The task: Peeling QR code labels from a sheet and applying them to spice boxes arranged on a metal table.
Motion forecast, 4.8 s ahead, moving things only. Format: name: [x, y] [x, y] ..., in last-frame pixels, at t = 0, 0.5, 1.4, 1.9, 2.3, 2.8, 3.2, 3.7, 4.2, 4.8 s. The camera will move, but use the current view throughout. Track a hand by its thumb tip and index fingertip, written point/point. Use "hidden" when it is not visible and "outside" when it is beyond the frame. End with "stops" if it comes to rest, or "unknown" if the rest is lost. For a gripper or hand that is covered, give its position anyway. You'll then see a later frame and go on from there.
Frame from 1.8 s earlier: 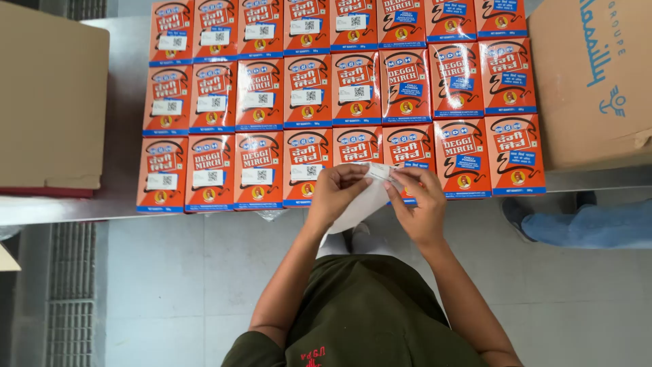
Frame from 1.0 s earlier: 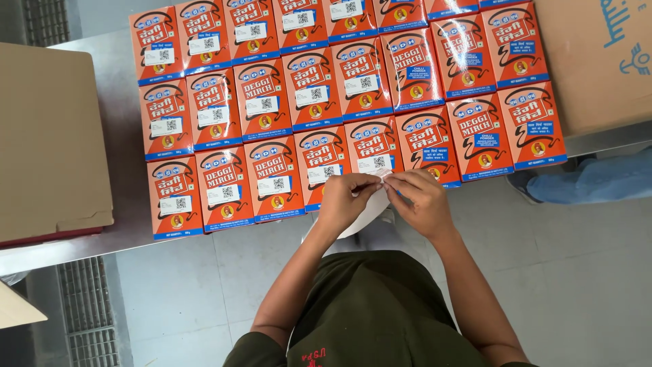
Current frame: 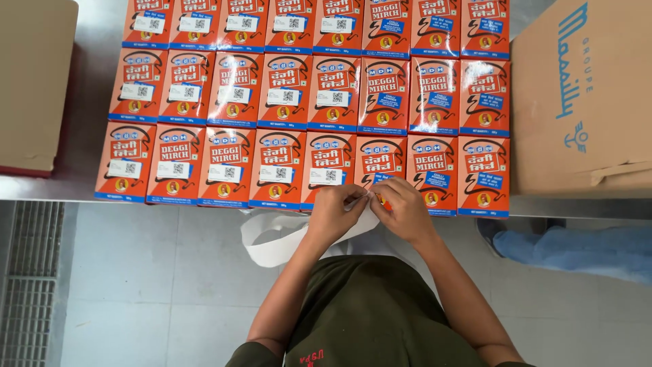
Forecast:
white label backing strip: [357, 224] [367, 215] [325, 208] [325, 223] [339, 214] stops
white QR code label: [369, 191] [376, 185] [404, 165] [393, 173] [386, 173] [380, 169] [378, 169] [380, 171] [383, 169] [383, 165]
left hand: [367, 199]/[365, 192] [368, 193]/[366, 188] [311, 174]/[314, 171] [365, 185]/[370, 183] [375, 167]/[381, 167] [376, 168]/[377, 170] [372, 165]/[373, 165] [374, 167]/[376, 169] [371, 167]/[372, 166] [364, 163]/[362, 163]
right hand: [371, 199]/[373, 191] [384, 182]/[384, 182] [426, 160]/[420, 160] [408, 164]/[408, 163] [393, 171]/[398, 167] [381, 178]/[384, 173] [384, 183]/[392, 178] [395, 177]/[383, 178] [398, 175]/[391, 175] [403, 173]/[401, 171]

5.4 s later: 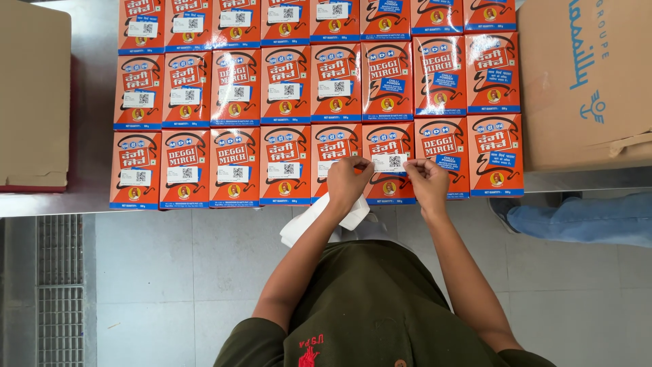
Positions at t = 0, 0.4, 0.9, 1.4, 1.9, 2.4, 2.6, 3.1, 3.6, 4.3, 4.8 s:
right hand: [406, 164]/[406, 163] [404, 164]/[407, 165] [403, 165]/[406, 167] [402, 166]/[406, 167] [402, 166]/[406, 167] [402, 166]/[407, 168] [401, 167]/[407, 168] [383, 183]/[407, 158] [373, 182]/[389, 153] [369, 183]/[370, 158] [372, 183]/[371, 160]

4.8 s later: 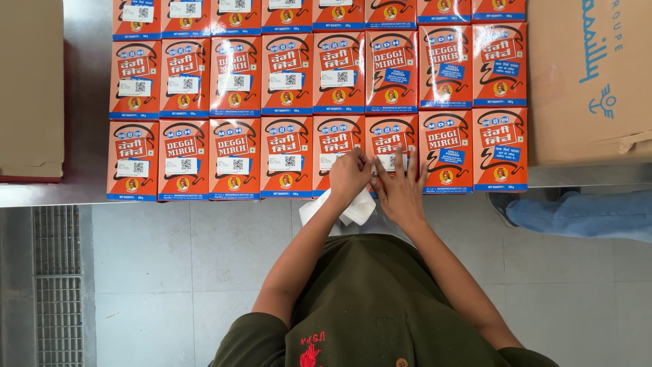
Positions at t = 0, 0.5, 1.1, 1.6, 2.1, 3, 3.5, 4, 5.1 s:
white label backing strip: [357, 209] [358, 208] [356, 210] [353, 207] [364, 198] [369, 201] [372, 202] [377, 204] [377, 203]
left hand: [371, 162]/[364, 165] [371, 162]/[364, 164] [365, 166]/[363, 162] [354, 172]/[362, 161] [362, 170]/[366, 150] [369, 181]/[360, 155] [371, 180]/[374, 176] [380, 185]/[380, 175] [383, 188]/[385, 182]
right hand: [372, 180]/[372, 157] [381, 179]/[388, 155] [389, 176]/[408, 151] [391, 174]/[413, 152] [401, 169]/[418, 147] [400, 182]/[410, 168] [411, 186]/[409, 178] [394, 188]/[398, 173] [393, 190]/[394, 182]

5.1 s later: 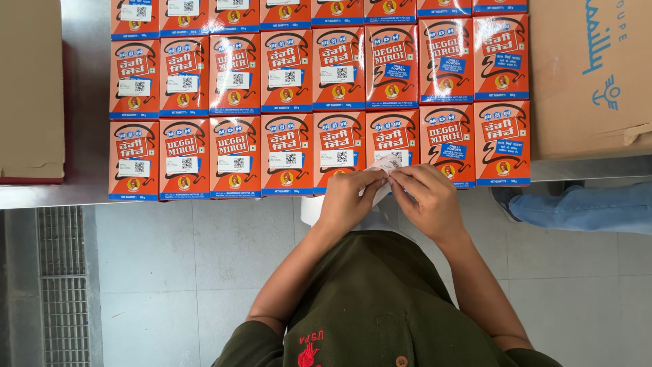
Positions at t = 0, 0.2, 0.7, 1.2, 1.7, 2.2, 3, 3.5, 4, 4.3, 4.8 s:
white label backing strip: [377, 195] [377, 196] [311, 213] [309, 213] [308, 212] [310, 211] [384, 189] [386, 187] stops
white QR code label: [387, 167] [387, 167] [387, 168] [386, 168] [386, 169] [388, 172] [394, 171] [398, 171] [402, 170] [406, 168] [412, 164]
right hand: [392, 182]/[394, 173] [392, 181]/[394, 173] [394, 181]/[395, 175] [390, 185]/[393, 175] [392, 185]/[392, 176] [392, 184]/[395, 177] [400, 176]/[403, 167] [408, 171]/[411, 166] [416, 168]/[418, 161] [421, 163]/[423, 158] [429, 159]/[433, 155]

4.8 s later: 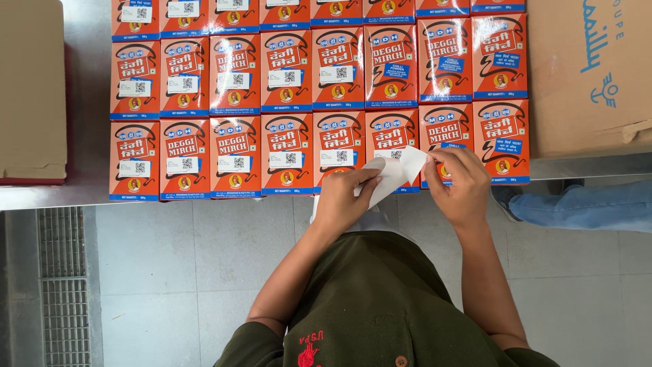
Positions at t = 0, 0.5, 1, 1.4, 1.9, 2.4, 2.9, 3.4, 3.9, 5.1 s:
white label backing strip: [386, 183] [387, 185] [384, 184] [382, 182] [326, 201] [313, 216] [365, 210] [371, 206] [369, 206] [356, 211]
white QR code label: [413, 164] [418, 164] [423, 160] [427, 157] [431, 155] [423, 156] [405, 161] [408, 158] [401, 157] [396, 160]
left hand: [377, 178]/[378, 170] [376, 179]/[375, 172] [374, 178]/[374, 171] [373, 178]/[372, 171] [359, 179]/[357, 173] [384, 184]/[383, 178] [397, 163]/[401, 162] [395, 160]/[398, 161] [392, 160]/[391, 161] [390, 169]/[387, 167]
right hand: [429, 158]/[433, 155] [434, 156]/[438, 153] [444, 153]/[447, 150] [447, 151]/[451, 149] [449, 149]/[452, 146] [435, 155]/[441, 151] [415, 163]/[419, 160] [409, 167]/[413, 163] [399, 175]/[405, 171] [418, 158]/[408, 159]

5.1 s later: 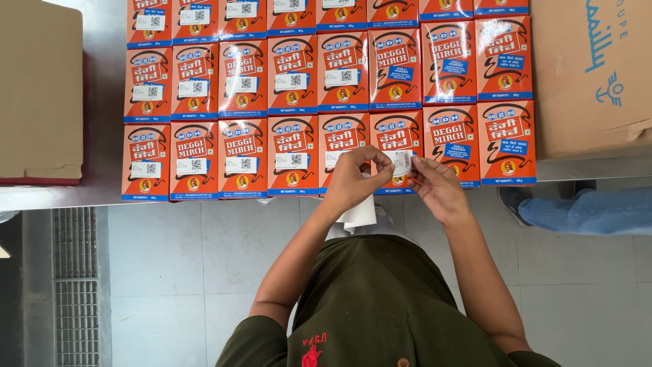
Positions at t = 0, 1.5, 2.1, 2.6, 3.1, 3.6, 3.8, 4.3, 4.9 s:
white label backing strip: [358, 212] [361, 168] [361, 162] [362, 162] [362, 162] [362, 164] [362, 165] [352, 169] [334, 192]
white QR code label: [398, 162] [391, 108] [386, 88] stops
left hand: [391, 171]/[388, 169] [372, 109]/[368, 110] [369, 92]/[366, 92] [369, 88]/[366, 90] [371, 87]/[365, 87] [374, 90]/[364, 88] [371, 90]/[364, 91] [354, 125]/[344, 124] [340, 157]/[330, 159]
right hand: [420, 160]/[411, 161] [408, 106]/[410, 109] [402, 84]/[404, 87] [400, 80]/[404, 84] [400, 79]/[404, 84] [400, 81]/[405, 85] [399, 81]/[405, 87] [384, 97]/[409, 75] [363, 103]/[386, 79]

